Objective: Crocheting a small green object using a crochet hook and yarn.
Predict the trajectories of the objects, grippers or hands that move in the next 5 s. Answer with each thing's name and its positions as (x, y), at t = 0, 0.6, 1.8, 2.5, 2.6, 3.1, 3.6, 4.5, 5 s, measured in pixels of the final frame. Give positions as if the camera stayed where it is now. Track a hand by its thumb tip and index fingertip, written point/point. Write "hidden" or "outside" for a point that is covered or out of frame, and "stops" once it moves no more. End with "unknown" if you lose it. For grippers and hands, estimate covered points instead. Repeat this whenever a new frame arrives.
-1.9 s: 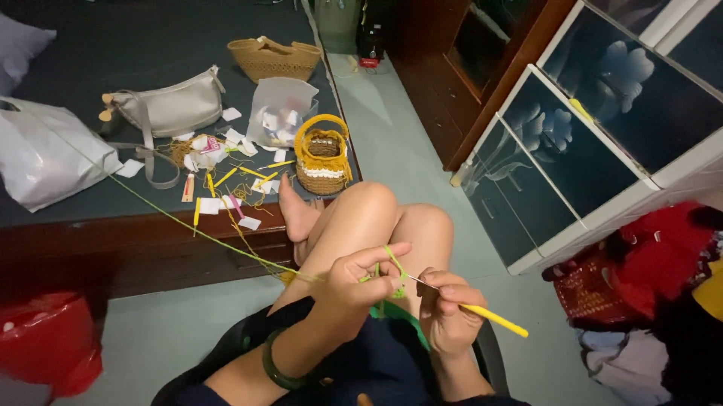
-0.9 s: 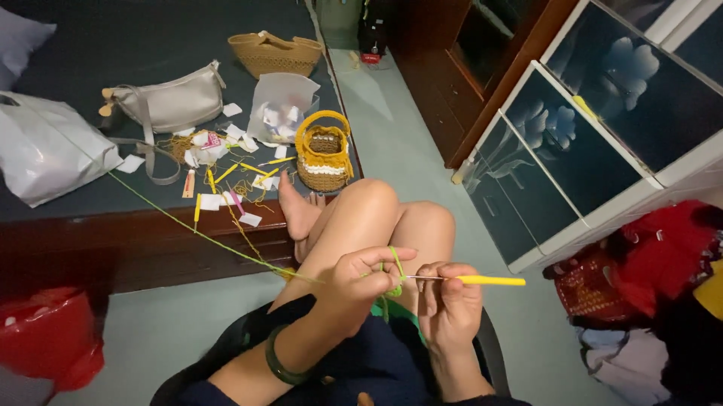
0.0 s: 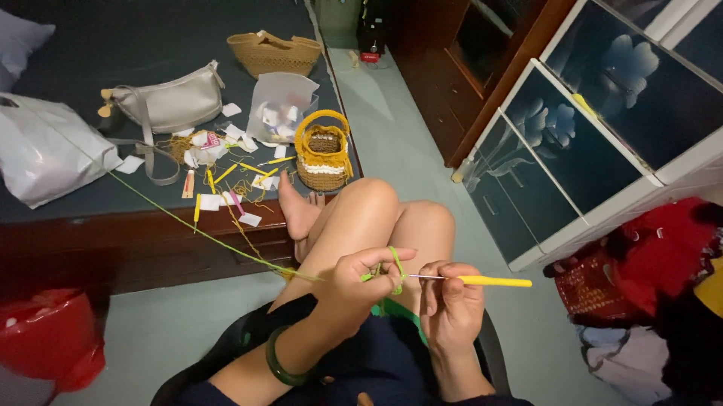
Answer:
yellow-handled crochet hook: (469, 280) (471, 282) (458, 288) (464, 286) (466, 289) (468, 294) (467, 305) (461, 278) (457, 305)
small green crochet piece with yarn: (385, 282) (386, 284) (380, 280) (373, 281) (372, 281) (373, 283) (373, 281) (368, 276) (376, 284)
right hand: (455, 280)/(442, 274) (456, 283)/(443, 276) (441, 289)/(435, 279) (452, 290)/(439, 285) (451, 289)/(440, 288) (450, 293)/(440, 290) (443, 304)/(434, 292) (454, 281)/(438, 276) (442, 305)/(430, 294)

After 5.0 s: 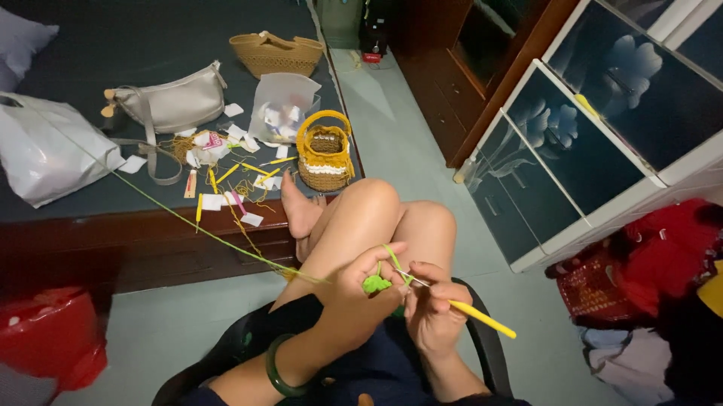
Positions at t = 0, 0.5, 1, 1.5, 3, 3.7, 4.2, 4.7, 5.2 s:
yellow-handled crochet hook: (459, 306) (467, 305) (458, 292) (456, 284) (469, 291) (470, 295) (468, 296) (454, 322) (436, 336)
left hand: (400, 288)/(404, 247) (405, 284)/(411, 254) (407, 284)/(395, 233) (407, 284)/(399, 239) (395, 281)/(399, 249) (389, 281)/(398, 254) (389, 279)/(398, 252) (383, 279)/(390, 266) (382, 273)/(384, 278)
right hand: (443, 305)/(432, 294) (452, 306)/(441, 297) (446, 293)/(434, 285) (449, 289)/(439, 282) (460, 293)/(441, 291) (454, 296)/(439, 291) (450, 298)/(437, 291) (427, 317)/(420, 303) (409, 319)/(400, 305)

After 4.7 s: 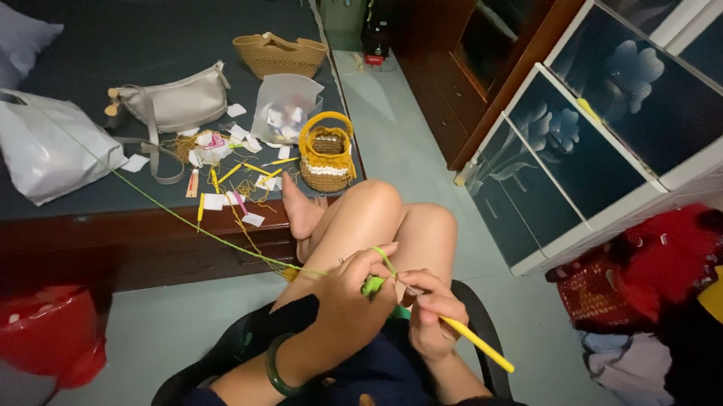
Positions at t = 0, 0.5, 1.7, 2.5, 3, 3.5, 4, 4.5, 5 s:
yellow-handled crochet hook: (455, 324) (437, 338) (443, 314) (450, 315) (460, 295) (455, 307) (420, 351) (426, 339) (461, 294)
left hand: (384, 280)/(392, 267) (383, 274)/(386, 279) (385, 270)/(387, 245) (385, 272)/(388, 247) (392, 279)/(387, 250) (383, 277)/(380, 266) (383, 276)/(379, 261) (390, 278)/(381, 247) (396, 278)/(383, 240)
right hand: (429, 318)/(421, 304) (410, 320)/(401, 306) (419, 300)/(417, 291) (426, 306)/(423, 291) (442, 296)/(432, 285) (435, 303)/(427, 292) (397, 325)/(400, 310) (405, 318)/(403, 302) (451, 297)/(438, 284)

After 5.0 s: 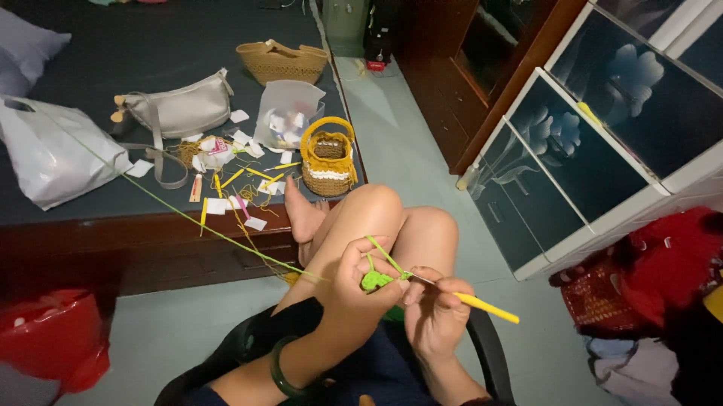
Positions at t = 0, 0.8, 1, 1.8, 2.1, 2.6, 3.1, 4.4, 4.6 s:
yellow-handled crochet hook: (463, 298) (465, 286) (472, 298) (468, 312) (473, 287) (474, 304) (468, 301) (465, 284) (464, 286)
left hand: (399, 282)/(385, 244) (406, 288)/(386, 241) (408, 290)/(385, 244) (390, 291)/(387, 249) (403, 291)/(387, 244) (412, 292)/(391, 254) (390, 286)/(384, 251) (385, 286)/(386, 250) (383, 287)/(385, 244)
right hand: (453, 300)/(440, 288) (456, 293)/(439, 285) (452, 300)/(441, 292) (445, 311)/(434, 297) (460, 291)/(444, 285) (453, 304)/(440, 295) (445, 302)/(432, 290) (448, 286)/(432, 281) (445, 288)/(428, 284)

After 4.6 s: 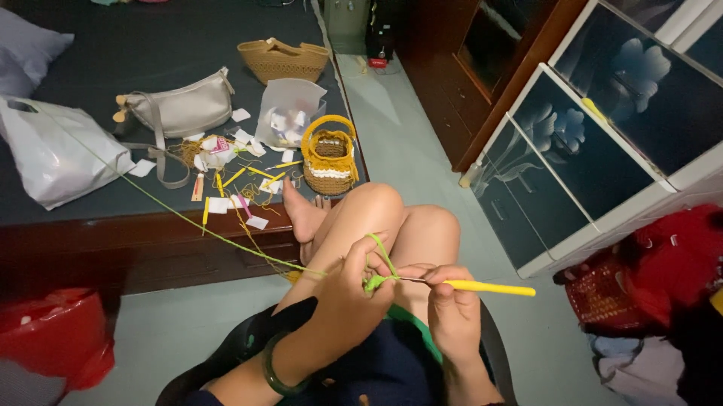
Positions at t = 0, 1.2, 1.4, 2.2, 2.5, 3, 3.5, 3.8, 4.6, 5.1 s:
yellow-handled crochet hook: (464, 284) (473, 285) (472, 283) (475, 287) (477, 297) (473, 296) (456, 274) (447, 269) (459, 301) (464, 287)
left hand: (383, 285)/(385, 242) (398, 284)/(386, 244) (398, 283)/(391, 245) (401, 285)/(395, 243) (404, 290)/(395, 249) (410, 285)/(395, 245) (401, 287)/(385, 235) stops
right hand: (445, 287)/(428, 283) (456, 284)/(443, 280) (457, 284)/(444, 277) (453, 285)/(445, 279) (456, 296)/(447, 284) (460, 299)/(443, 286) (454, 279)/(435, 278) (447, 270)/(438, 271) (449, 304)/(434, 295) (459, 294)/(437, 287)

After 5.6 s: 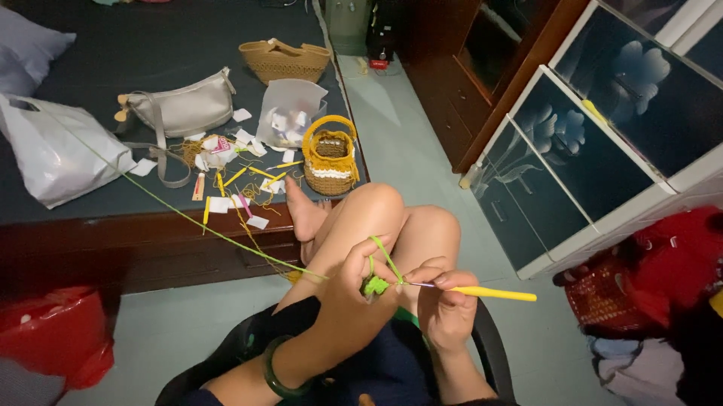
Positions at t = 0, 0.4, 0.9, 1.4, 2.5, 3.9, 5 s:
yellow-handled crochet hook: (470, 291) (470, 304) (454, 320) (431, 336) (466, 301) (457, 306) (449, 306)
small green crochet piece with yarn: (376, 286) (375, 287) (372, 283) (368, 275) (385, 281) (391, 284) (365, 279)
left hand: (396, 289)/(385, 246) (394, 286)/(384, 244) (388, 278)/(377, 244) (383, 272)/(372, 248) (399, 281)/(382, 239) (402, 281)/(388, 241) (389, 275)/(380, 240)
right hand: (452, 293)/(438, 285) (449, 304)/(435, 292) (430, 313)/(423, 301) (409, 318)/(405, 304) (450, 298)/(441, 287) (436, 302)/(425, 292) (435, 307)/(427, 297)

